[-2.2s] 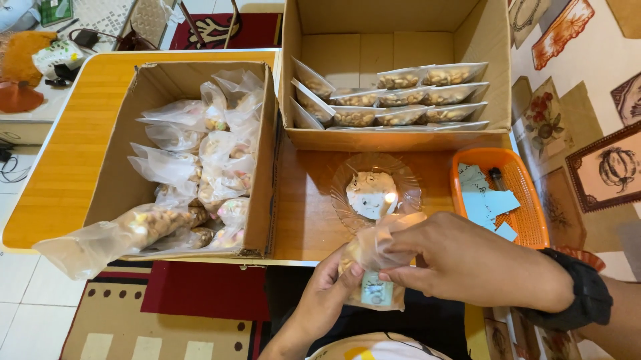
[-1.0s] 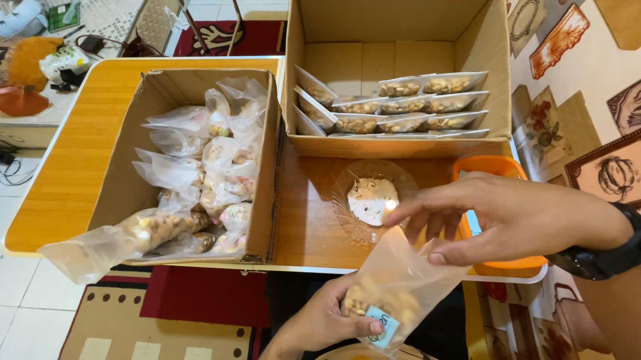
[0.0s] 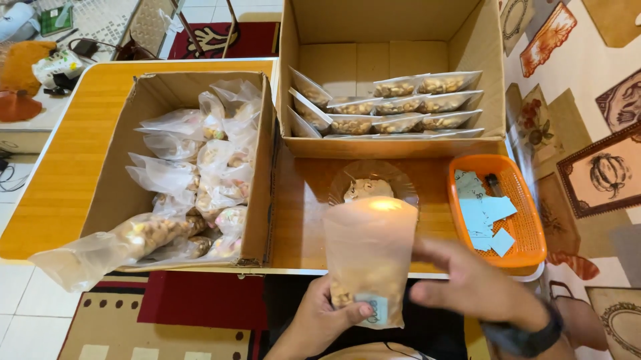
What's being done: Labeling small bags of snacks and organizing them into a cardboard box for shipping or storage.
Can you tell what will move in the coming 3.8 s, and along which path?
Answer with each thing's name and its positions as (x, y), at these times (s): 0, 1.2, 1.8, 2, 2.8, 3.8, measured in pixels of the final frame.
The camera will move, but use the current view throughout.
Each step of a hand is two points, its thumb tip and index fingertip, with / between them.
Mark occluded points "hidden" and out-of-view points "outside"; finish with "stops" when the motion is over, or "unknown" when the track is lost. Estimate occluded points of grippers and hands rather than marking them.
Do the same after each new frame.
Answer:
clear snack bag with blue label: (369, 265) (404, 284) (393, 274) (400, 276) (399, 273) (402, 278)
left hand: (371, 307)/(372, 284) (400, 324)/(395, 304) (383, 296)/(396, 281) (380, 283)/(386, 253) (361, 264)/(364, 259) (347, 266)/(355, 277)
right hand: (414, 294)/(377, 247) (386, 199)/(385, 203) (433, 250)/(423, 248) (438, 261)/(428, 256) (442, 259)/(439, 251) (447, 263)/(441, 266)

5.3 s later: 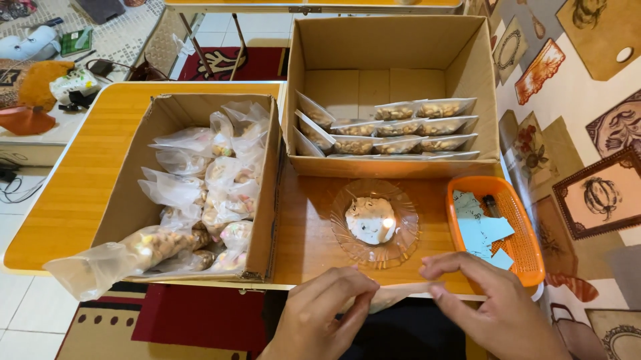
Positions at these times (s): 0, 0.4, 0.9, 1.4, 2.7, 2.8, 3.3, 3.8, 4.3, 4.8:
clear snack bag with blue label: (395, 296) (357, 293) (378, 290) (389, 277) (392, 275) (388, 276) (391, 275) (375, 291) (377, 294) (384, 275)
left hand: (373, 292)/(374, 289) (372, 298)/(364, 274) (359, 284)/(361, 277) (356, 272)/(363, 260) (359, 270)/(355, 259) (358, 268)/(351, 240) (367, 277)/(368, 279) (369, 283)/(372, 278) (375, 281)/(370, 282) (356, 267)/(356, 266)
right hand: (431, 291)/(424, 280) (376, 297)/(374, 295) (413, 281)/(408, 274) (434, 268)/(436, 264) (428, 272)/(436, 251) (430, 271)/(437, 235) (432, 281)/(427, 283) (381, 290)/(381, 283) (385, 285)/(380, 278) (421, 269)/(421, 260)

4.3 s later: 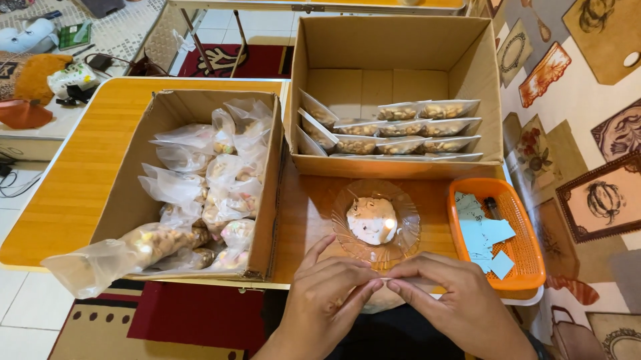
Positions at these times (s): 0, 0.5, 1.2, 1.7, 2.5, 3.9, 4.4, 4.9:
clear snack bag with blue label: (383, 296) (390, 277) (395, 282) (390, 272) (376, 284) (397, 283) (393, 271) (397, 297)
left hand: (382, 282)/(376, 284) (362, 268)/(363, 268) (355, 269)/(370, 275) (362, 261)/(361, 262) (375, 281)/(371, 270) (356, 272)/(372, 274) (364, 261)/(366, 258) (381, 286)/(381, 292)
right hand: (391, 287)/(385, 280) (426, 271)/(426, 262) (445, 274)/(435, 269) (434, 272)/(428, 261) (376, 288)/(378, 280) (449, 274)/(440, 274) (433, 268)/(429, 254) (417, 302)/(410, 268)

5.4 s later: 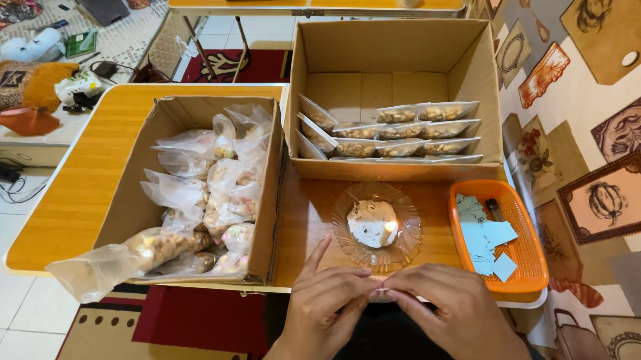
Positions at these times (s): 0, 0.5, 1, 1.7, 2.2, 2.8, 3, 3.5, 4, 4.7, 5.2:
clear snack bag with blue label: (381, 294) (389, 278) (397, 276) (396, 280) (395, 275) (377, 288) (379, 290) (384, 284) (394, 285) (385, 268) (396, 293)
left hand: (375, 288)/(380, 288) (357, 277)/(361, 271) (357, 266)/(367, 266) (365, 278)/(368, 277) (368, 276)/(371, 280) (384, 291)/(381, 275) (372, 280)/(374, 277) (354, 270)/(358, 260) (362, 275)/(368, 277) (354, 262)/(360, 260) (378, 280)/(375, 285)
right hand: (387, 299)/(386, 285) (431, 278)/(426, 274) (441, 272)/(441, 265) (438, 283)/(434, 274) (436, 280)/(430, 282) (380, 289)/(383, 282) (389, 286)/(389, 276) (424, 274)/(426, 265) (441, 274)/(433, 276) (418, 269)/(415, 262) (391, 300)/(388, 276)

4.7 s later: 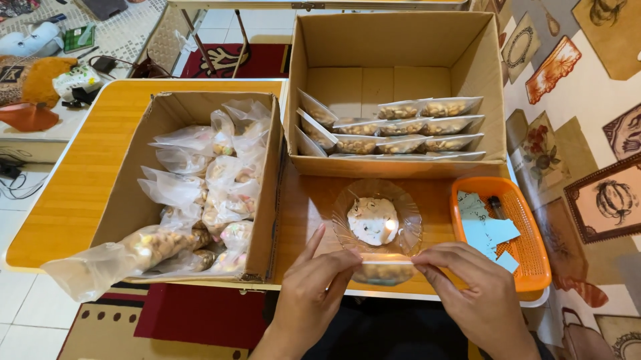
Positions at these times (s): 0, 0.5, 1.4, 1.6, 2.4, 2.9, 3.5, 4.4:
clear snack bag with blue label: (384, 269) (394, 294) (384, 304) (387, 301) (391, 294) (405, 289) (413, 274) (413, 259)
left hand: (352, 263)/(357, 261) (376, 282)/(373, 286) (365, 287)/(371, 279) (365, 283)/(370, 279) (363, 272)/(371, 277) (375, 268)/(383, 267) (380, 262)/(380, 273) (379, 245)/(378, 265)
right hand: (417, 270)/(414, 263) (389, 302)/(386, 277) (407, 282)/(406, 282) (415, 275)/(413, 275) (424, 267)/(419, 263) (428, 257)/(423, 257) (427, 238)/(422, 245) (424, 225)/(424, 233)

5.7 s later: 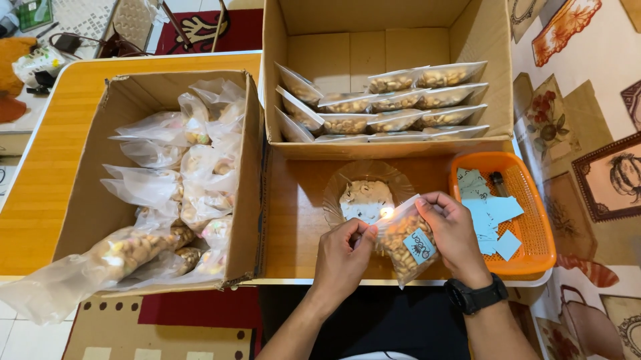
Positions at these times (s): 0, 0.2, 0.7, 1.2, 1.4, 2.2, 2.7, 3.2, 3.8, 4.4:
clear snack bag with blue label: (409, 241) (406, 243) (400, 248) (395, 254) (394, 256) (389, 263) (396, 283) (388, 292) (384, 299) (381, 299)
left hand: (374, 228)/(370, 248) (371, 229)/(366, 250) (363, 237)/(365, 252) (358, 245)/(360, 261) (358, 248)/(358, 263) (352, 261)/(350, 277) (363, 274)/(364, 272) (373, 287)/(377, 289) (371, 293)/(372, 292) (369, 286)/(375, 289)
right hand: (418, 202)/(417, 209) (415, 202)/(413, 208) (408, 206)/(405, 212) (402, 212)/(399, 217) (400, 213)/(397, 217) (390, 219)/(389, 229) (396, 239)/(396, 248) (398, 289)/(382, 258) (388, 286)/(372, 281) (405, 272)/(378, 273)

